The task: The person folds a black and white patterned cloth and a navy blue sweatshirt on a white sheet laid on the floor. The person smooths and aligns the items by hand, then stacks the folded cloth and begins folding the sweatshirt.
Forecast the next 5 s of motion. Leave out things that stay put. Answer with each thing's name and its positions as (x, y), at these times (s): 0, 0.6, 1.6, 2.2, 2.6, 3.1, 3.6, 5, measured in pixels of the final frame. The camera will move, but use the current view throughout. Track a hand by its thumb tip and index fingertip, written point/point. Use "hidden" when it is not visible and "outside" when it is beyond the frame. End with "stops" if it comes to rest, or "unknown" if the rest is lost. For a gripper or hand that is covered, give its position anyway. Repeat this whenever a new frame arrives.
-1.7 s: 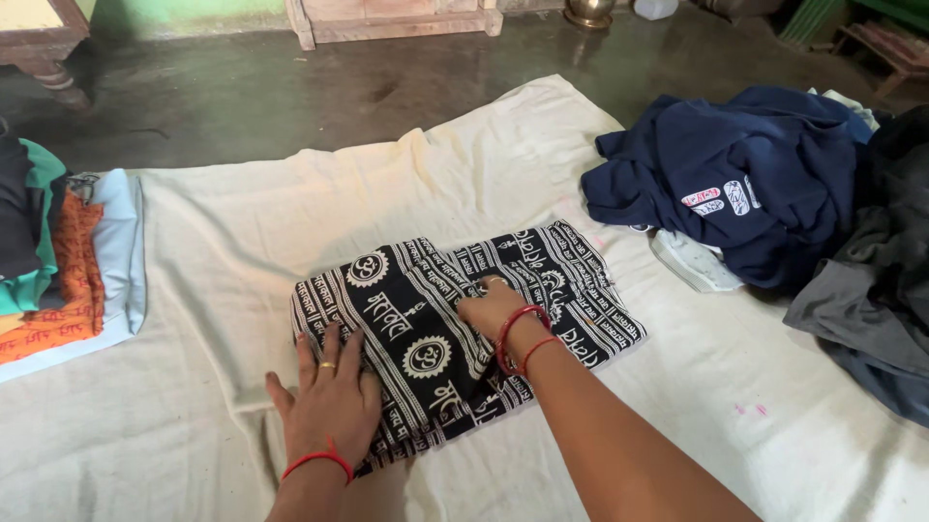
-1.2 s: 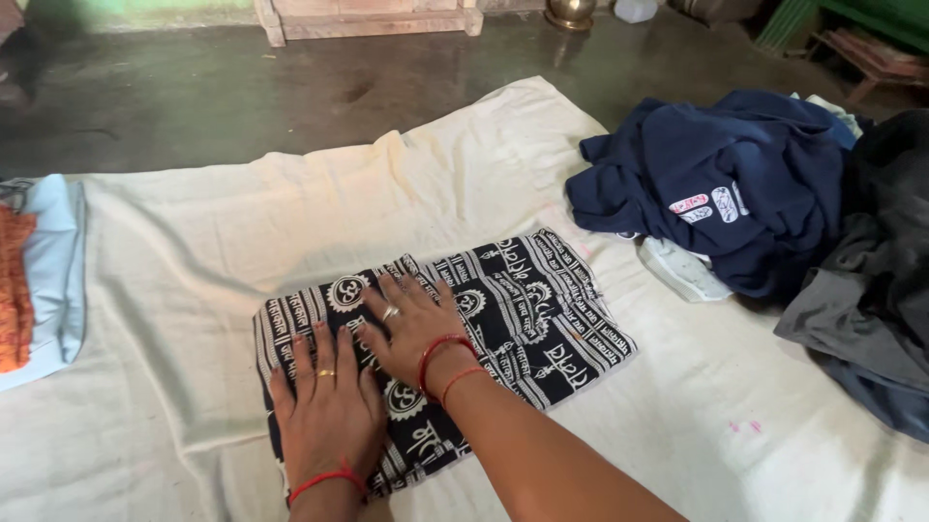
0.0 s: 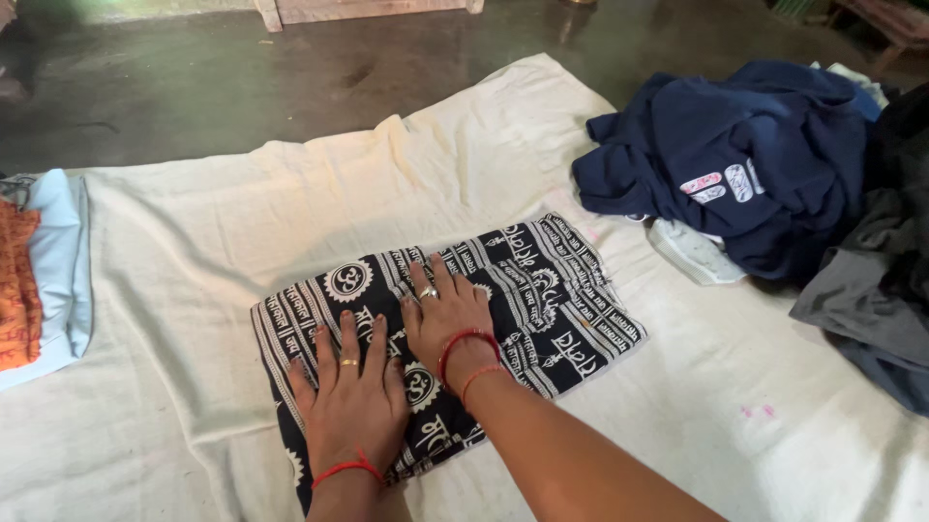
black and white patterned cloth: (436, 355) (439, 355) (434, 356) (429, 343) (390, 354) (378, 368) (385, 379) (376, 352)
left hand: (389, 365)/(374, 321) (394, 366)/(385, 323) (386, 384)/(379, 335) (492, 352)/(483, 300) (335, 299)/(357, 282) (354, 321)/(289, 283) (409, 317)/(387, 281) (375, 354)/(345, 312)
right hand: (403, 301)/(412, 261) (424, 309)/(429, 277) (498, 302)/(503, 272) (545, 275)/(552, 267) (418, 286)/(422, 256) (385, 302)/(378, 275) (404, 338)/(398, 284) (432, 348)/(446, 297)

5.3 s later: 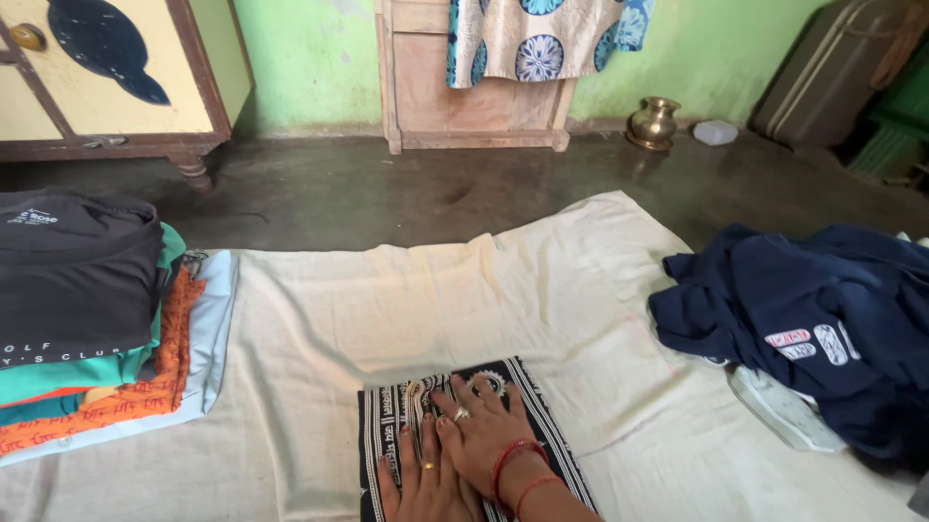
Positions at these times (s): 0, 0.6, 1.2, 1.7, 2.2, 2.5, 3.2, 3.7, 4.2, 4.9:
black and white patterned cloth: (464, 464) (463, 474) (473, 503) (498, 405) (476, 519) outside outside stops
left hand: (463, 472)/(441, 427) (448, 444)/(437, 399) (403, 457)/(347, 427) (350, 402)/(350, 409) outside/(340, 496) outside/(434, 499) (469, 496)/(473, 447) (474, 515)/(457, 456) (467, 520)/(442, 465) (439, 508)/(426, 459)
right hand: (443, 428)/(441, 397) (464, 416)/(469, 386) (530, 439)/(577, 404) (516, 388)/(531, 353) outside outside/(456, 493) outside/(525, 473) outside/(529, 465) (440, 481)/(438, 434) (476, 475)/(487, 428)

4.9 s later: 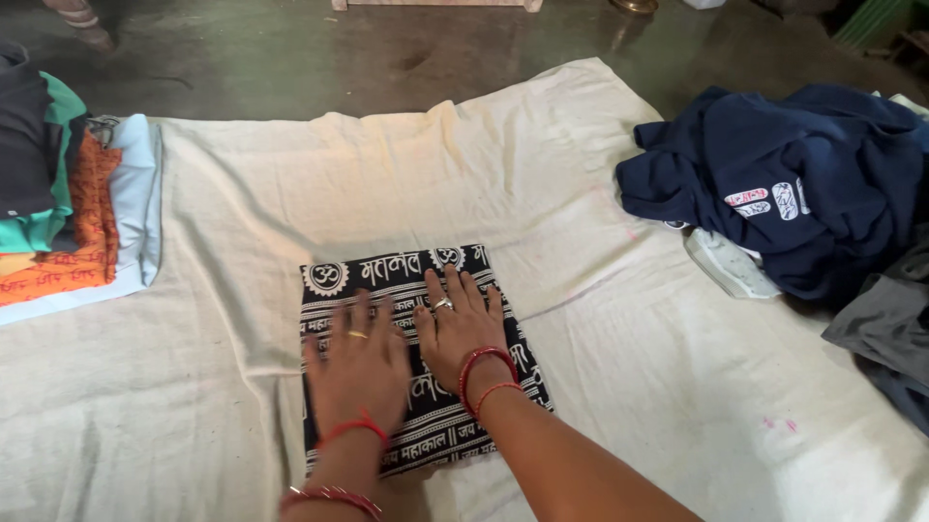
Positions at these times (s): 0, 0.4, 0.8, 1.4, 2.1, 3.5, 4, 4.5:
left hand: (387, 340)/(374, 300) (383, 337)/(362, 294) (401, 366)/(385, 321) (420, 374)/(390, 332) (366, 399)/(350, 348) (336, 283)/(315, 243) (383, 308)/(378, 269) (364, 304)/(349, 270)
right hand: (423, 309)/(435, 269) (421, 312)/(433, 271) (412, 324)/(429, 285) (451, 365)/(451, 319) (446, 360)/(448, 311) (396, 392)/(402, 330) (390, 317)/(391, 279) (448, 293)/(471, 265)

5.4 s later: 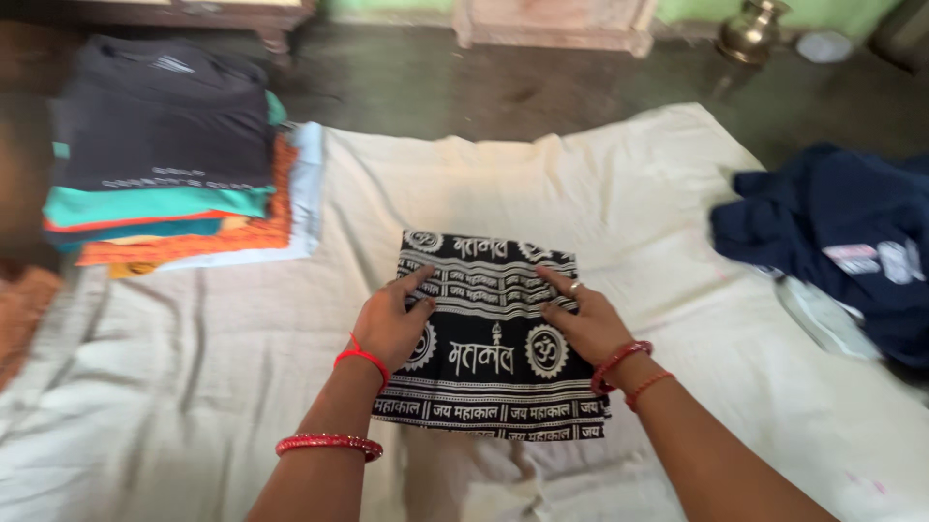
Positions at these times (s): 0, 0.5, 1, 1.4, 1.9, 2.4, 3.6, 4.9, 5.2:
black and white patterned cloth: (489, 334) (244, 104) (127, 73) (194, 96) stops
navy blue FILA sweatshirt: (849, 246) (849, 246) (849, 246) (849, 246) (849, 246) (849, 246) outside (575, 302) (556, 334)
left hand: (432, 302)/(430, 266) (155, 61)/(135, 4) (142, 120)/(139, 92) (250, 177)/(234, 127) (550, 242)/(550, 196) (799, 302)/(828, 253) outside (367, 327)/(390, 302) (380, 381)/(369, 368)
right hand: (541, 312)/(538, 267) (336, 101)/(340, 43) (177, 114)/(209, 84) (260, 182)/(279, 135) (558, 248)/(582, 199) (806, 291)/(861, 240) outside (601, 331)/(647, 212) (550, 391)/(535, 336)

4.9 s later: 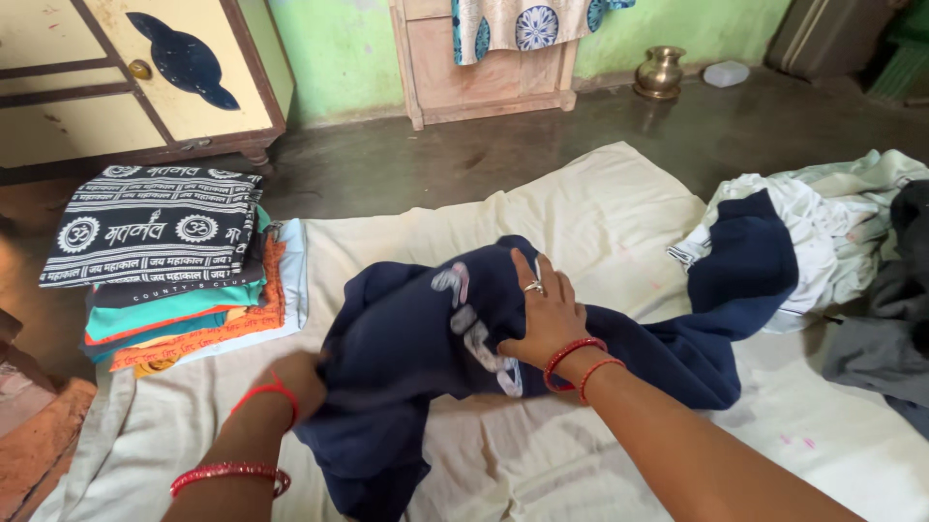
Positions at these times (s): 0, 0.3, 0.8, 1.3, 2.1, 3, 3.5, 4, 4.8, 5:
navy blue FILA sweatshirt: (493, 334) (483, 364) (482, 389) (480, 393) (463, 374) (463, 368) (493, 383) (456, 387) (436, 369) (415, 329)
left hand: (311, 390)/(334, 363) (324, 434)/(318, 426) (431, 414)/(406, 382) (435, 446)/(411, 374) (414, 416)/(387, 400) (411, 415)/(433, 365) (435, 399)/(450, 309) (298, 357)/(303, 324) (341, 361)/(331, 302) (210, 271)/(197, 253)
right hand: (500, 356)/(516, 252) (473, 415)/(457, 370) (451, 422)/(446, 421) (517, 438)/(504, 382) (502, 404)/(486, 360) (476, 441)/(450, 368) (464, 367)/(446, 336) (527, 369)/(526, 339) (566, 278)/(555, 248) (582, 194)/(588, 191)

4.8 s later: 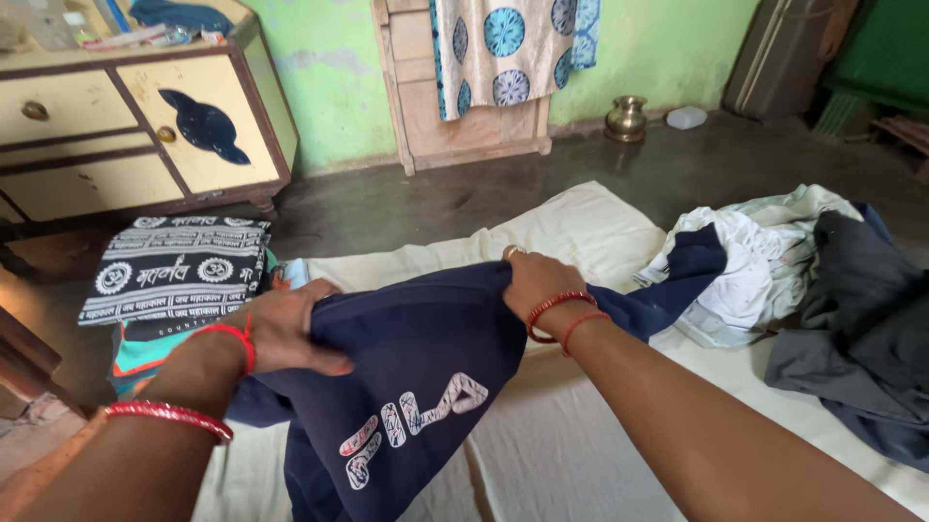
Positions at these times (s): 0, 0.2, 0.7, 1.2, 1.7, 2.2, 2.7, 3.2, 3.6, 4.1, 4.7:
navy blue FILA sweatshirt: (414, 370) (394, 337) (377, 155) (517, 175) (612, 80) (558, 322) (526, 357) (504, 362) (499, 369) (458, 360) (461, 376)
left hand: (332, 359)/(324, 315) (229, 288)/(217, 275) outside outside/(341, 5) outside (330, 210)/(347, 206) (349, 369)/(350, 371) (379, 440)/(369, 413) (363, 428)/(292, 460) (257, 383)/(223, 391) (431, 511)/(426, 446)
right hand: (517, 288)/(509, 265) (526, 220)/(533, 218) outside outside outside (376, 311)/(392, 303) (308, 483)/(325, 475) (450, 506)/(434, 405) (453, 489)/(419, 426) (350, 430)/(352, 420) (490, 517)/(486, 440)

